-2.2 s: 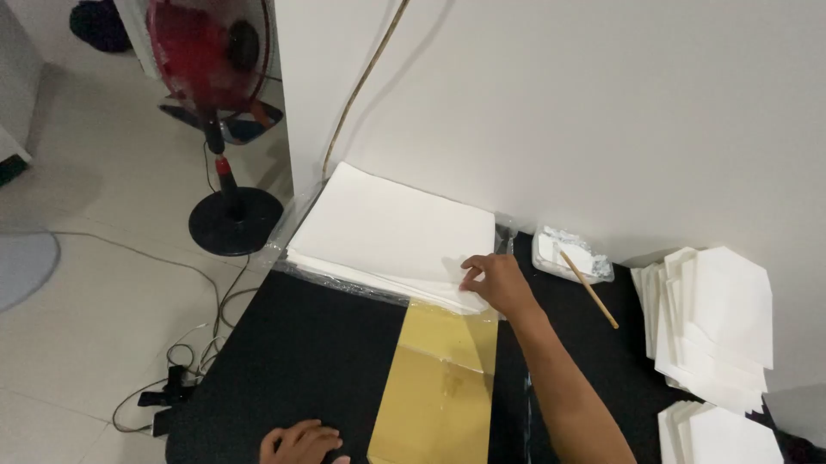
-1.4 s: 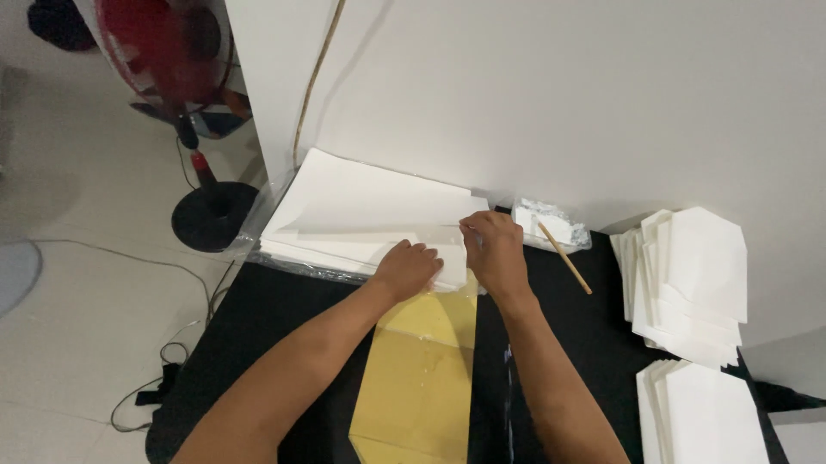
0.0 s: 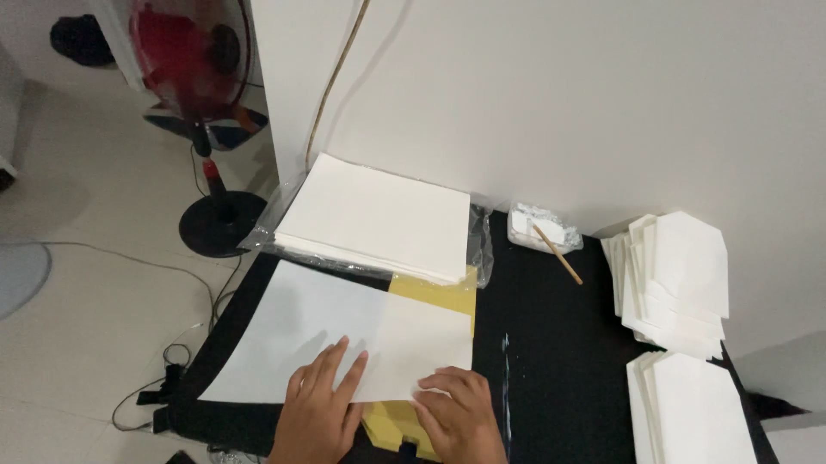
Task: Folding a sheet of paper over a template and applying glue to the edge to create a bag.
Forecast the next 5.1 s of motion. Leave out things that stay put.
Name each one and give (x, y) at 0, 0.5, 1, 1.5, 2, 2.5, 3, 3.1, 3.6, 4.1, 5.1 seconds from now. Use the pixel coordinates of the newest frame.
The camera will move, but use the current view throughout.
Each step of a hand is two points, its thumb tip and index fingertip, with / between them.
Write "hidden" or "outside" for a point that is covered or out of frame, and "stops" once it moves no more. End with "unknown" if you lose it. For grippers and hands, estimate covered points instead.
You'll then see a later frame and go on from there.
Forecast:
white paper sheet: (355, 335) (287, 390) (259, 383) (256, 389) (295, 401) (338, 410) (355, 400) (365, 400) (385, 405) stops
yellow cardboard template: (426, 303) (431, 380) (418, 363) (426, 332) (446, 318) (441, 328) (426, 350) (422, 351) (411, 353) (403, 349) (401, 352)
left hand: (362, 402)/(365, 354) outside/(297, 448) outside/(280, 463) outside/(294, 450) (292, 453)/(301, 434) (330, 454)/(343, 436) (340, 420)/(347, 390) (338, 405)/(345, 376) (343, 399)/(357, 368) (352, 401)/(352, 366) (366, 434)/(350, 364)
right hand: (415, 407)/(418, 399) (446, 451)/(441, 432) (480, 381)/(475, 371) (495, 335)/(487, 329) (515, 309)/(508, 304) (508, 335)/(500, 330) (446, 410)/(443, 406) (439, 420)/(436, 419) (427, 438)/(429, 441) (422, 422)/(422, 424) (421, 433)/(418, 433)

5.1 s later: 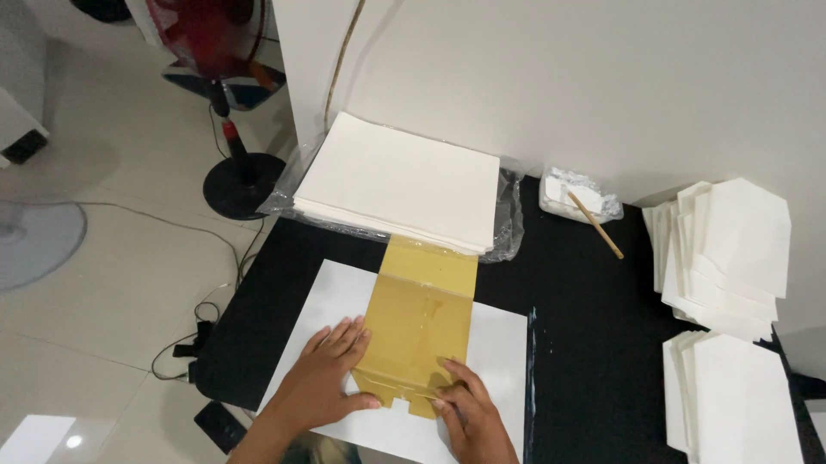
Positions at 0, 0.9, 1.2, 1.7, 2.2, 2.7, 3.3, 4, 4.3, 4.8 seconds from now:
yellow cardboard template: (418, 327) (418, 371) (427, 362) (414, 330) stops
left hand: (383, 401)/(367, 332) (379, 403)/(368, 333) (370, 379)/(363, 331) (333, 360)/(293, 325) (355, 363)/(311, 316) (320, 336)/(270, 297) (409, 364)/(397, 377) (392, 392)/(399, 314) (383, 407)/(401, 315) (368, 429)/(401, 317)
right hand: (438, 403)/(435, 403) (430, 417)/(434, 401) (430, 418)/(430, 391) (429, 411)/(440, 372) (428, 411)/(446, 370) (428, 411)/(447, 370) (430, 414)/(448, 371) (427, 413)/(447, 371) (427, 414)/(449, 372) (412, 312)/(439, 321)

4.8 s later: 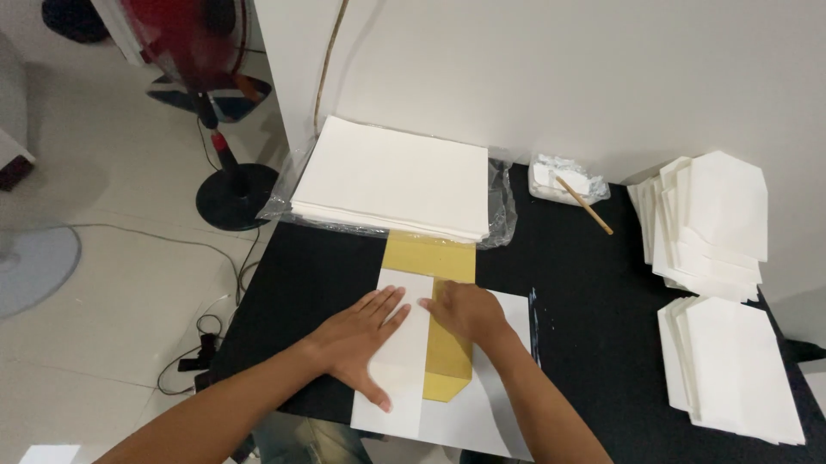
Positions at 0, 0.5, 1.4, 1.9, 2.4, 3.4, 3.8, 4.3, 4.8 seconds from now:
left hand: (387, 413)/(409, 305) (384, 419)/(401, 362) (365, 461)/(384, 409) (397, 370)/(408, 298) (393, 374)/(428, 297) (399, 376)/(414, 293) (418, 359)/(411, 289) (427, 376)/(428, 300) (428, 366)/(427, 299)
right hand: (419, 299)/(445, 308) (417, 300)/(448, 308) (418, 299)/(450, 310) (424, 305)/(449, 307) (461, 300)/(485, 282) (457, 306)/(464, 329) (426, 306)/(439, 331) (439, 346)/(441, 345) (443, 379)/(454, 332)

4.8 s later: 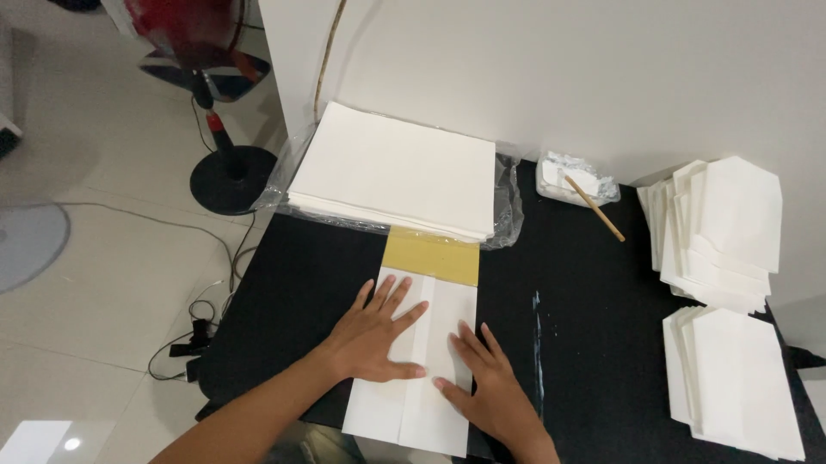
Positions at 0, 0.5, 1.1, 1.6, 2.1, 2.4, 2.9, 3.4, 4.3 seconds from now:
left hand: (425, 373)/(427, 302) (424, 379)/(426, 298) (422, 383)/(425, 306) (426, 395)/(426, 299) (417, 393)/(426, 299) (415, 393)/(425, 300) (415, 390)/(424, 299) (417, 377)/(416, 314) (376, 426)/(385, 389)
right hand: (440, 385)/(453, 336) (439, 398)/(458, 355) (455, 461)/(457, 421) (467, 414)/(465, 377) (471, 320)/(468, 295) (461, 371)/(468, 329) (462, 443)/(459, 403) (450, 382)/(449, 342) (414, 378)/(440, 328)

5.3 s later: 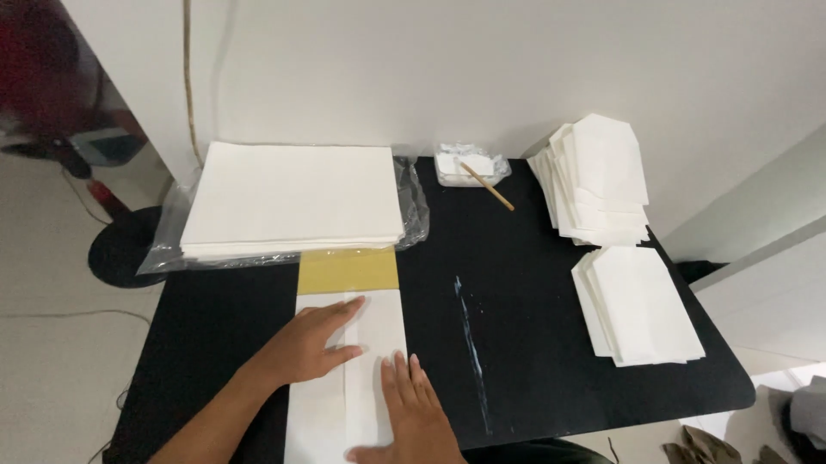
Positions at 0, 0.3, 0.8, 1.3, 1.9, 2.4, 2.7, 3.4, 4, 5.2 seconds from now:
white paper sheet: (348, 380) (350, 370) (346, 378) (385, 378) (383, 363) (383, 371) stops
wooden glue brush: (487, 186) (487, 186) (487, 186) (487, 186) (487, 186) (488, 185) (503, 169) (584, 204) (524, 364) (514, 344)
left hand: (360, 352)/(362, 298) (376, 306)/(346, 266) (395, 297)/(377, 261) (445, 381)/(452, 345) (445, 378)/(446, 344) (415, 372)/(444, 352) (430, 360)/(442, 352) (445, 368)/(444, 331) (444, 351)/(439, 310) (443, 348)/(441, 309)
right hand: (342, 449)/(381, 362) (355, 452)/(367, 387) (409, 432)/(417, 407) (444, 421)/(476, 391) (526, 223)/(532, 195) (487, 196)/(492, 174) (502, 172)/(500, 166) (578, 197)/(564, 197) (501, 357)/(501, 336) (488, 335)/(484, 326)

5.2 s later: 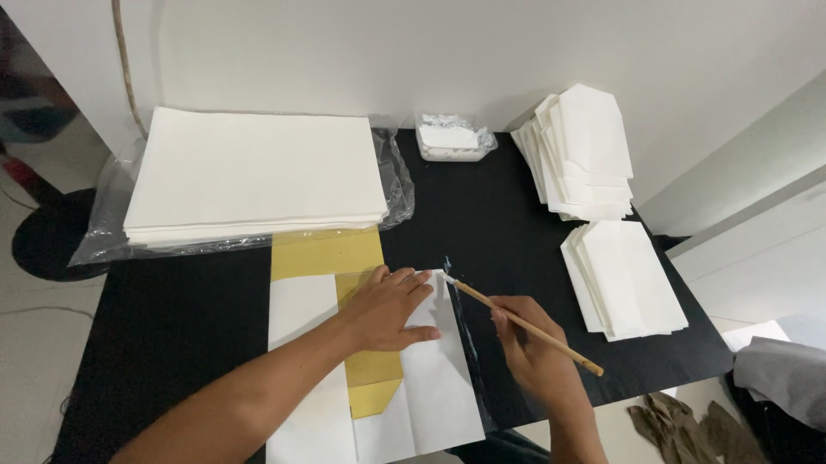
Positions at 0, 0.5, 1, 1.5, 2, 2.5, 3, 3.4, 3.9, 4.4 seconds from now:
wooden glue brush: (523, 324) (521, 315) (524, 306) (529, 313) (542, 329) (535, 348) (523, 338) (543, 345) (536, 339) (534, 298)
right hand: (495, 316)/(488, 306) (494, 307)/(486, 299) (493, 301)/(484, 293) (499, 307)/(488, 300) (510, 318)/(502, 307) (508, 345)/(493, 337) (496, 331)/(484, 323) (508, 340)/(495, 333) (503, 332)/(494, 339) (504, 301)/(500, 293)

